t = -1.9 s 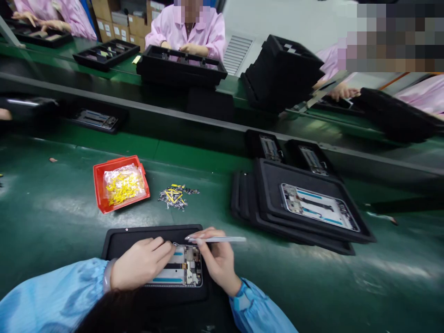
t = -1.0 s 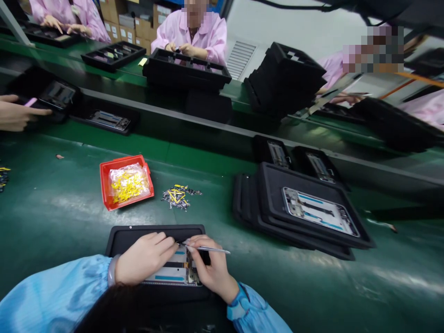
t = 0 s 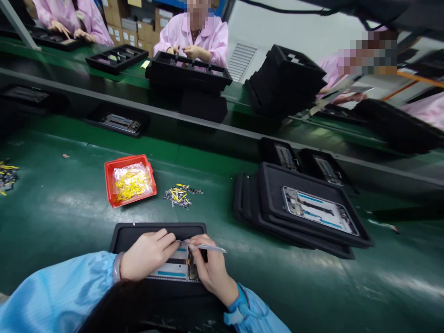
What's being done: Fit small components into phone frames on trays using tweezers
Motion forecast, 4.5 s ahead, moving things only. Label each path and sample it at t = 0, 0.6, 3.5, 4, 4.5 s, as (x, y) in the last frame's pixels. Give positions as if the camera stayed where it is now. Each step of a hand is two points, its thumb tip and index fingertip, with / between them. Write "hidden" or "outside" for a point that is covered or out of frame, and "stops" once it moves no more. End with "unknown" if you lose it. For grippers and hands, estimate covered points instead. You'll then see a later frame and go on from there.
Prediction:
silver tweezers: (206, 247) (198, 249) hidden hidden (237, 179)
black tray with phone frame: (160, 260) (160, 260) (160, 260) (157, 240) (210, 159)

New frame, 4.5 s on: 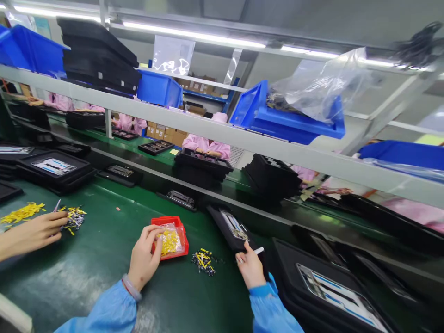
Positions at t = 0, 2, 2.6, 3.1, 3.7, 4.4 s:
silver tweezers: (255, 253) hidden (205, 252) (214, 253) (207, 256) (193, 254)
black tray with phone frame: (231, 228) (257, 222) stops
black tray with phone frame: (180, 198) hidden (197, 332) stops
left hand: (158, 237)/(164, 234) (160, 235)/(162, 235) (163, 239)/(166, 238) (172, 250)/(176, 249) (184, 265)/(190, 260) (177, 258)/(185, 249)

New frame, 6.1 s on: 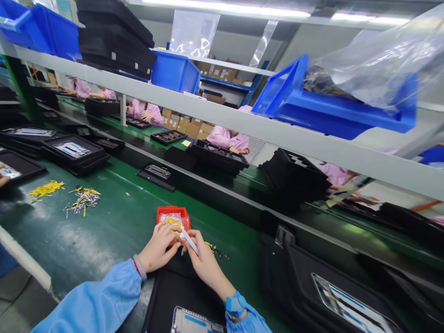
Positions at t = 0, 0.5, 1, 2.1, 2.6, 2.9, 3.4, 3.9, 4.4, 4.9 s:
silver tweezers: (189, 241) (181, 242) (191, 225) (204, 283) (228, 306) (256, 308) (265, 315) (249, 323) (246, 322) (248, 330)
small thin strip component: hidden hidden hidden hidden (207, 299) (210, 305) (215, 313) stops
left hand: (175, 243)/(181, 244) (172, 239)/(179, 241) (171, 234)/(176, 236) (190, 274)/(193, 277) (200, 294)/(202, 308) outside (212, 320)/(211, 330) (211, 319)/(212, 327) (210, 318)/(210, 328) (215, 323)/(216, 331)
right hand: (187, 245)/(184, 237) (183, 244)/(176, 238) (190, 228)/(185, 226) (199, 285)/(197, 293) (218, 303)/(215, 309) (251, 295)/(242, 315) (254, 316)/(249, 314) (231, 320)/(232, 321) (229, 318)/(231, 324) (228, 323)/(229, 329)

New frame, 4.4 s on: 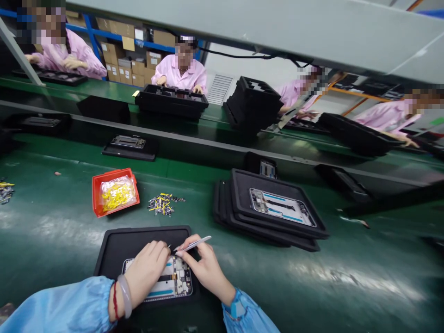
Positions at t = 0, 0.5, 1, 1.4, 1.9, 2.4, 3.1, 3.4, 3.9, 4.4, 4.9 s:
silver tweezers: (193, 245) (194, 250) (192, 249) (220, 245) (195, 246) (190, 252) (192, 254) (191, 253) (186, 249) stops
left hand: (164, 254)/(168, 258) (164, 257)/(170, 261) (164, 260)/(170, 260) (168, 261)/(171, 259) (162, 256)/(166, 261) (161, 255)/(163, 262) (158, 256)/(162, 263) (158, 256)/(162, 263) (156, 256)/(159, 261) (150, 260)/(159, 263) (150, 267)/(160, 262)
right hand: (178, 248)/(180, 252) (178, 252)/(179, 255) (178, 255)/(178, 256) (196, 246)/(202, 242) (178, 251)/(185, 241) (176, 255)/(181, 252) (178, 255)/(182, 253) (176, 255)/(181, 252) (171, 253)/(175, 251) stops

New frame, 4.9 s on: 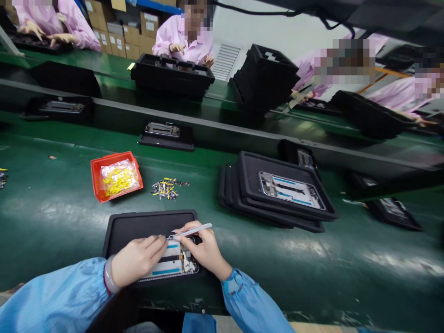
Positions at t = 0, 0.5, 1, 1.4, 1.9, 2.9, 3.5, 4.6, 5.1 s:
silver tweezers: (191, 231) (195, 229) (192, 231) (212, 230) (196, 238) (195, 242) (220, 225) (210, 248) (219, 258)
left hand: (158, 250)/(167, 244) (158, 246)/(168, 243) (160, 244)/(169, 242) (156, 239)/(169, 240) (155, 241)/(169, 240) (159, 241)/(168, 241) (158, 238)/(170, 240) (159, 245)/(167, 242) unknown
right hand: (176, 235)/(180, 234) (178, 235)/(184, 231) (177, 236)/(179, 235) (194, 230)/(200, 230) (184, 238)/(185, 238) (186, 242)/(180, 238) (209, 222)/(208, 217) (194, 254)/(196, 246) (203, 268)/(203, 256)

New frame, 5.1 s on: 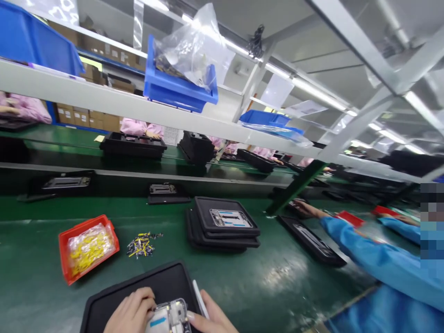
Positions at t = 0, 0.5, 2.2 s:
silver tweezers: (200, 299) (206, 247) hidden
black tray with phone frame: (142, 313) (161, 243) (128, 190)
right hand: (189, 316)/(187, 307) (190, 249)/(189, 257) (157, 202)/(159, 197)

